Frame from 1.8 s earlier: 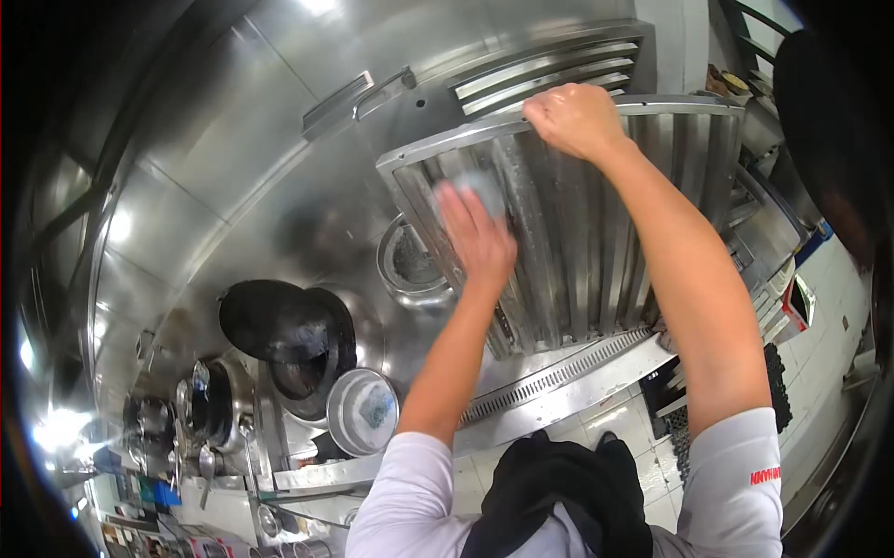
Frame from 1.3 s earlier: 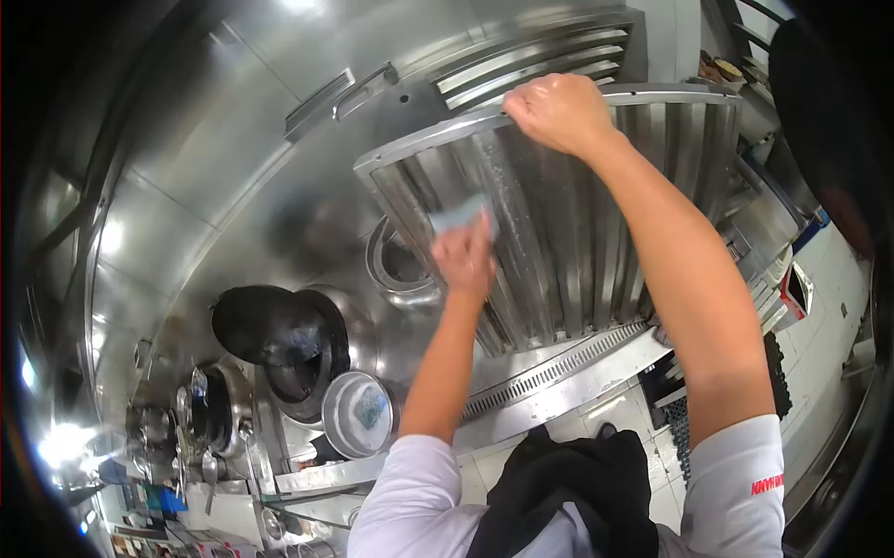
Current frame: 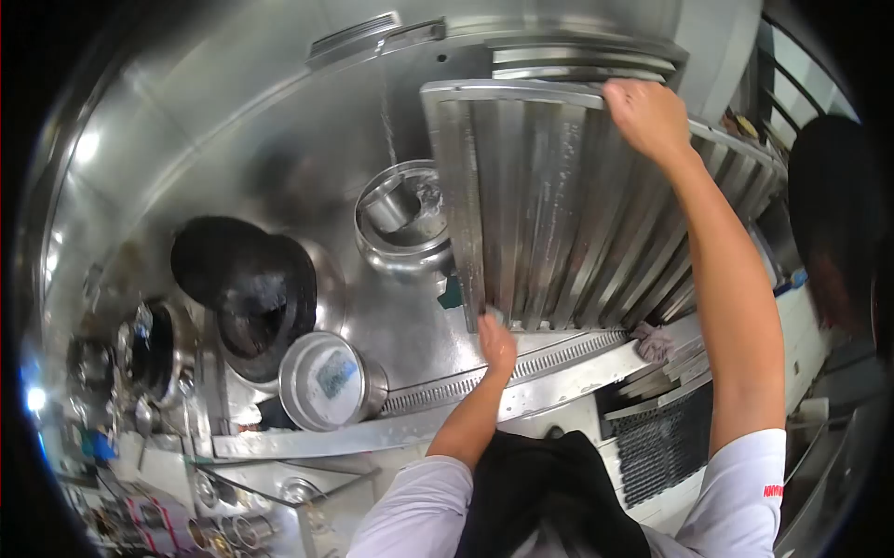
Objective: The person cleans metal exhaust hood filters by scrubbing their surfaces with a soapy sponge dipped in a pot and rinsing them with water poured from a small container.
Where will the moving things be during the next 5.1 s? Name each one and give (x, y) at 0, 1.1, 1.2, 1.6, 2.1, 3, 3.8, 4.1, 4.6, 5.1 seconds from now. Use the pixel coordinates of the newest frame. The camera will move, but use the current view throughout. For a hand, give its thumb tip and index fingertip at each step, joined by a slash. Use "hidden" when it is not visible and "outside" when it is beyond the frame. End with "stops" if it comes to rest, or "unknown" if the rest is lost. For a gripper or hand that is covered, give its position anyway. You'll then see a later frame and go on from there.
steel baffle hood filter: (587, 212) (598, 221) (591, 213) (568, 207) (567, 206) (619, 220) (648, 205) (646, 204) (624, 215) (623, 217)
gray-blue sponge: (493, 317) (491, 115) (519, 141) (505, 130) (498, 148) (504, 114) (513, 118) (518, 122) (453, 103) (447, 104)
left hand: (502, 322)/(496, 309) (490, 152)/(477, 102) (515, 158)/(501, 112) (505, 160)/(488, 112) (501, 161)/(491, 118) (511, 145)/(549, 115) (510, 150)/(544, 117) (507, 155)/(542, 116) (483, 126)/(462, 92) (478, 100)/(427, 76)
right hand: (609, 87)/(615, 100) (520, 103)/(525, 78) (523, 102)/(526, 77) (520, 103)/(523, 77) (521, 98)/(524, 73) (564, 68)/(579, 101) (560, 71)/(567, 105) (565, 66)/(572, 99) (535, 74)/(550, 98) (537, 73)/(551, 94)

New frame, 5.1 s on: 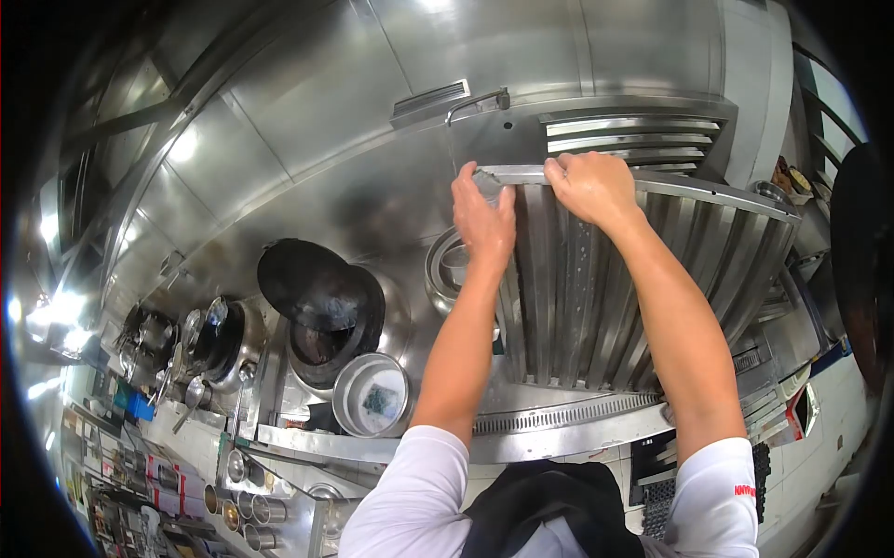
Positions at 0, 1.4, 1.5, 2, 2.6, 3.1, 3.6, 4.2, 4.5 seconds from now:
steel baffle hood filter: (626, 282) (604, 279) (603, 276) (601, 293) (600, 292) (594, 293) (603, 289) (597, 283) (608, 285)
gray-blue sponge: (485, 184) (457, 175) (478, 231) (373, 392) hidden hidden hidden (386, 406) (386, 406)
green scouring sponge: (379, 399) (379, 399) (379, 399) hidden hidden hidden hidden (367, 384) (425, 307)
left hand: (508, 181)/(470, 160) (476, 175)/(463, 173) (489, 232)/(473, 225) (377, 378)/(360, 370) (400, 411)/(395, 398) (372, 380)/(372, 372) (408, 395)/(406, 384) (368, 392)/(363, 376) (429, 320)/(420, 296)
right hand: (551, 159)/(571, 173) (558, 155)/(572, 173) (557, 154)/(577, 172) (553, 202)/(571, 166) (547, 189)/(563, 163) (566, 174)/(572, 165) (585, 169)/(592, 177) (600, 174)/(626, 179) (590, 172)/(610, 175)

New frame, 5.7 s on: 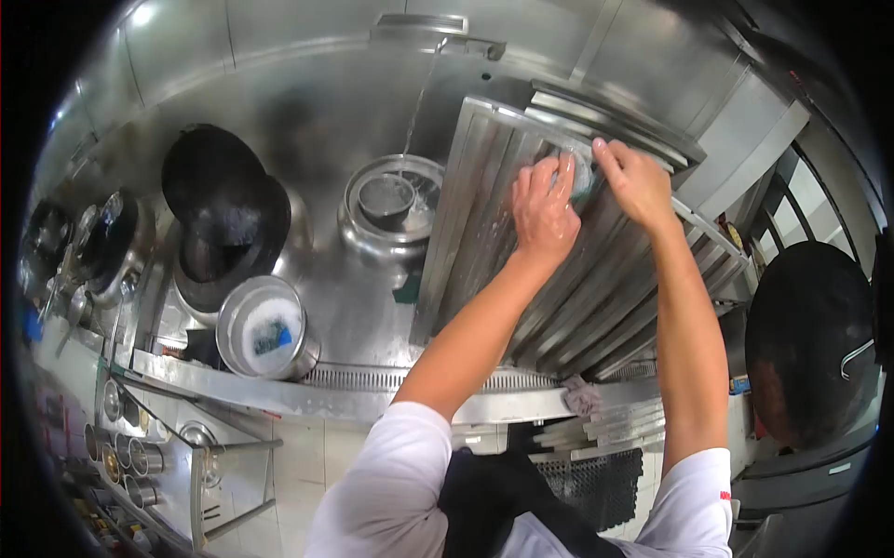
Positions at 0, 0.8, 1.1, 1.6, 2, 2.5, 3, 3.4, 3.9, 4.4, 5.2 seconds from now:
steel baffle hood filter: (562, 254) (584, 261) (588, 262) (600, 263) (608, 260) (604, 258) (568, 258) (549, 260) (559, 262) (569, 247) (549, 245)
green scouring sponge: (577, 177) (577, 178) (576, 177) (543, 238) (479, 324) (512, 265) (485, 265) (260, 328) (282, 257) (471, 297) (449, 378)
left hand: (554, 200)/(569, 158) (551, 204)/(588, 180) (547, 205)/(583, 182) (535, 242)/(558, 225) (473, 326)/(504, 319) (505, 288)/(534, 280) (454, 283)/(482, 272) (274, 336)/(268, 317) (275, 266)/(289, 249) (453, 312)/(478, 298) (437, 381)/(451, 378)
right hand: (596, 142)/(606, 161) (602, 144)/(609, 161) (600, 145)/(607, 161) (616, 149)/(611, 170) (616, 149)/(613, 170) (615, 151)/(613, 167) (611, 149)/(614, 166) (610, 136)/(617, 161) (621, 150)/(621, 168) (590, 138)/(594, 158) (570, 133)/(572, 152)

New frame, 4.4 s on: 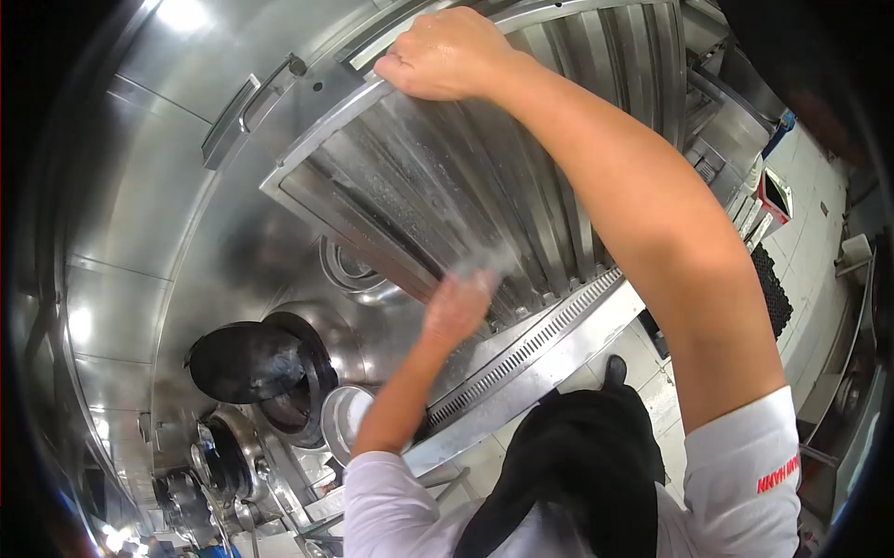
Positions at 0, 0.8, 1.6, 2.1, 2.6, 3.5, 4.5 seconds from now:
steel baffle hood filter: (496, 174) (476, 191) (512, 217) (498, 205) (485, 206) (460, 198) (506, 180)
green scouring sponge: (482, 271) (533, 341) (487, 335) (376, 429) (270, 198) (457, 308) (325, 408)
left hand: (480, 296)/(487, 268) (524, 353)/(534, 339) (488, 349)/(464, 344) (389, 426)/(378, 414) (315, 243)/(309, 196) (481, 312)/(468, 292) (321, 411)/(301, 389)
right hand: (387, 64)/(423, 69) (370, 83)/(403, 86) (384, 89)/(410, 52) (353, 102)/(434, 68) (358, 98)/(436, 65) (358, 95)/(426, 66) (479, 6)/(510, 26)

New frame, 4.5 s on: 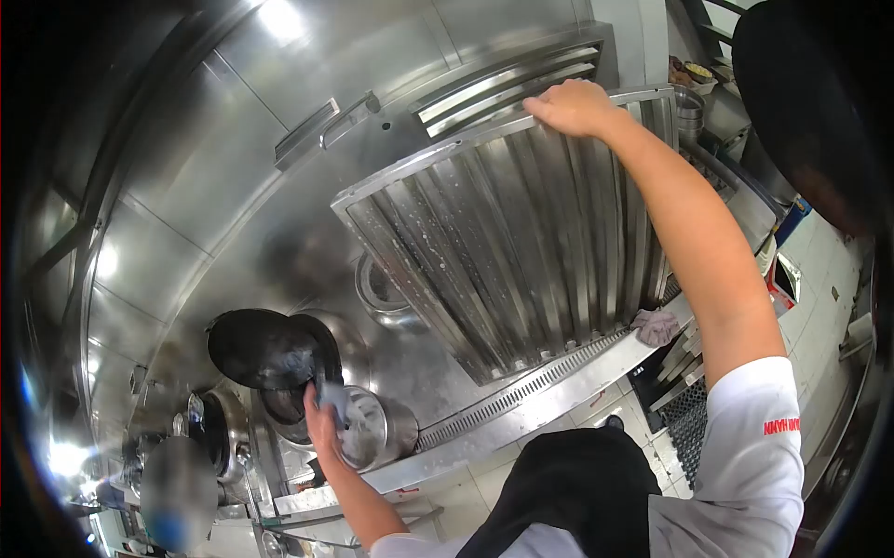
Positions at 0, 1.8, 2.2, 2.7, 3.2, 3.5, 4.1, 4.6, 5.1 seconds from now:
steel baffle hood filter: (524, 237) (551, 221) (546, 217) (548, 218) (553, 211) (549, 213) (537, 226) (511, 247) (530, 231)
green scouring sponge: (332, 400) (534, 250) (527, 232) (566, 328) (578, 296) (556, 181) (577, 329) (359, 432) (426, 268)
left hand: (329, 401)/(315, 379) (541, 269)/(540, 263) (525, 262)/(544, 243) (561, 337)/(570, 326) (577, 310)/(587, 295) (563, 217)/(574, 196) (563, 338)/(574, 326) (373, 428)/(369, 425) (424, 283)/(430, 244)
right hand: (525, 99)/(547, 115) (534, 99)/(549, 114) (532, 101)/(551, 117) (531, 103)/(540, 113) (573, 91)/(588, 109) (570, 89)/(582, 105) (571, 88)/(582, 103) (555, 82)/(583, 98) (602, 77)/(617, 89)

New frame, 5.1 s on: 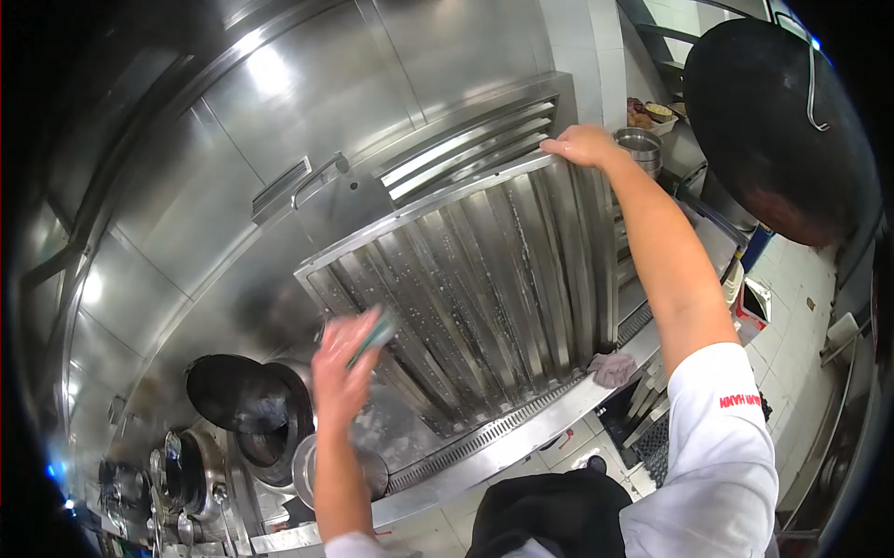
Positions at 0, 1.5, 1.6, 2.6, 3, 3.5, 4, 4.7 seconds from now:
steel baffle hood filter: (478, 293) (529, 269) (532, 259) (512, 266) (460, 303) (426, 309) (372, 318) (386, 324)
green scouring sponge: (374, 335) (574, 169) (568, 203) (607, 320) (366, 437) (352, 465) (333, 466) (495, 231)
left hand: (373, 348)/(377, 315) (565, 196)/(577, 179) (568, 233)/(576, 208) (610, 335)/(620, 321) (371, 440)/(360, 432) (354, 472)/(346, 463) (331, 462)/(322, 451) (488, 235)/(475, 226)
right hand: (544, 141)/(562, 149) (561, 138)/(559, 144) (565, 136)/(565, 144) (555, 136)/(562, 145) (474, 182)/(496, 164) (366, 243)/(407, 205) (367, 238)/(403, 211) (470, 216)/(446, 174)

